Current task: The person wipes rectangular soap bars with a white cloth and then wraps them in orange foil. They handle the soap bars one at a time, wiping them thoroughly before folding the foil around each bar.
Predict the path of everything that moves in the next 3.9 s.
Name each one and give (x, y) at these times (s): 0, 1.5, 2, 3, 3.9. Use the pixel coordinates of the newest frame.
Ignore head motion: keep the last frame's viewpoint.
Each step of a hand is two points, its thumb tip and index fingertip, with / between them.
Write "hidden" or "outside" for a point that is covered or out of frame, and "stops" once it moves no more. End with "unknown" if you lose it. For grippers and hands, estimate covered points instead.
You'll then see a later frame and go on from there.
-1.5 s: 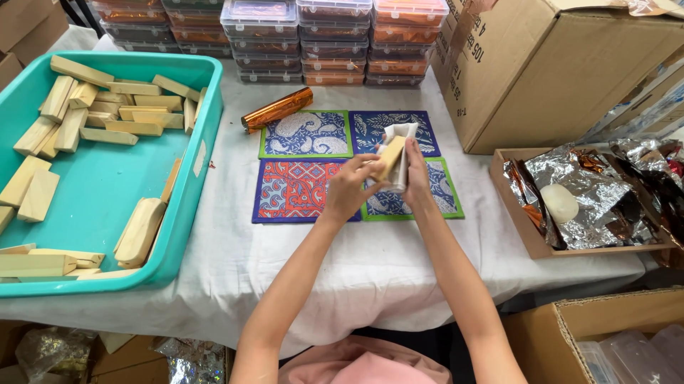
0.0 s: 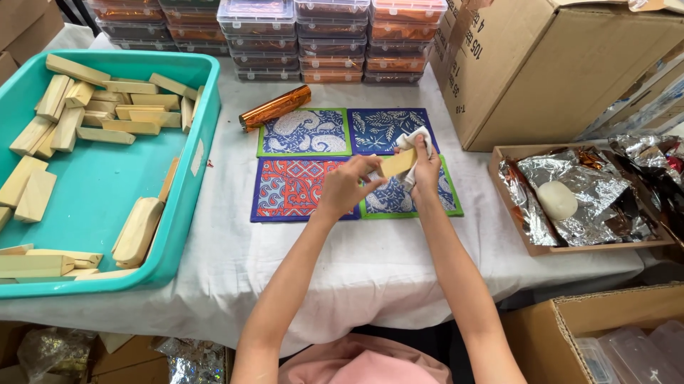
white cloth: (415, 143) (406, 138) (394, 136) (412, 139) (387, 146)
yellowish rectangular soap bar: (397, 164) (389, 155) (391, 160) (400, 167) (368, 145)
pale rectangular soap bar: hidden hidden (372, 163) (358, 163) (357, 165)
left hand: (386, 181)/(379, 162) (373, 163)/(368, 145) (389, 187)/(380, 147) (387, 179)/(384, 160) (379, 168)/(335, 122)
right hand: (418, 135)/(410, 138) (405, 136)/(398, 139) (405, 140)/(389, 136) (418, 137)/(408, 136) (386, 144)/(377, 142)

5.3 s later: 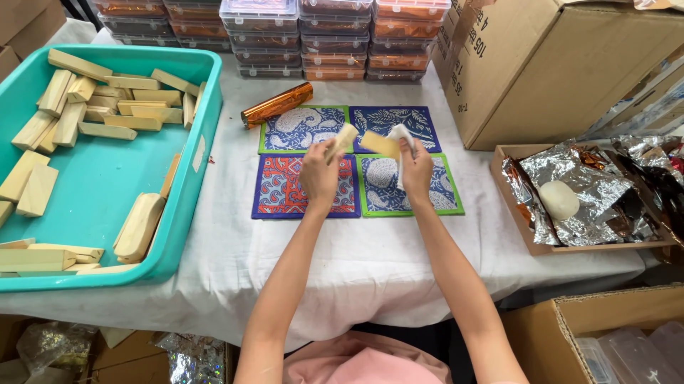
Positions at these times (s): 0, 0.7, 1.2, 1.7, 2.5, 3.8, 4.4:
white cloth: (402, 139) (414, 131) (382, 160) (402, 136) (464, 142) (477, 150) (477, 150)
yellowish rectangular soap bar: (381, 145) (378, 176) (360, 168) (375, 175) (370, 174) (372, 175) (383, 150)
pale rectangular soap bar: (342, 142) (401, 161) (364, 133) (381, 154) (358, 143) (348, 149) (346, 142)
left hand: (343, 155)/(335, 141) (395, 188)/(391, 167) (383, 164)/(351, 127) (383, 162)/(369, 139) (360, 146)/(343, 127) (356, 144)/(338, 128) (361, 147)/(342, 128)
right hand: (405, 137)/(400, 140) (416, 132)/(406, 130) (381, 145)/(369, 138) (406, 133)/(395, 135) (471, 151)/(474, 144) (430, 136)/(440, 134) (376, 158)/(385, 148)

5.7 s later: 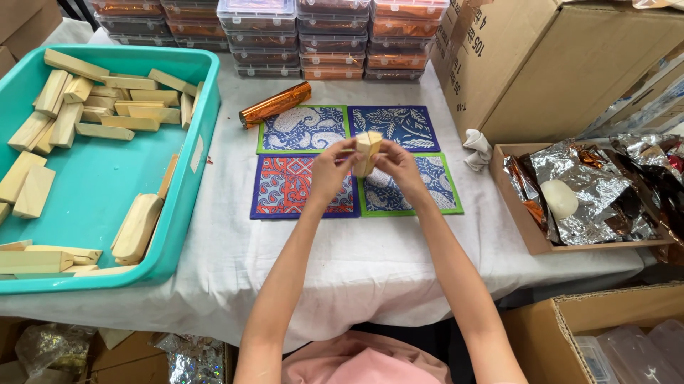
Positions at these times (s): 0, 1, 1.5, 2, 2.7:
pale rectangular soap bar: (361, 154) (370, 154) (373, 145) (368, 157) (369, 158)
left hand: (360, 153)/(355, 136) (368, 157)/(362, 143) (366, 170)/(361, 149) (356, 175)/(356, 151) (355, 176)/(353, 150)
right hand: (376, 155)/(374, 141) (372, 160)/(371, 147) (380, 154)/(383, 140) (373, 176)/(374, 150) (378, 175)/(377, 151)

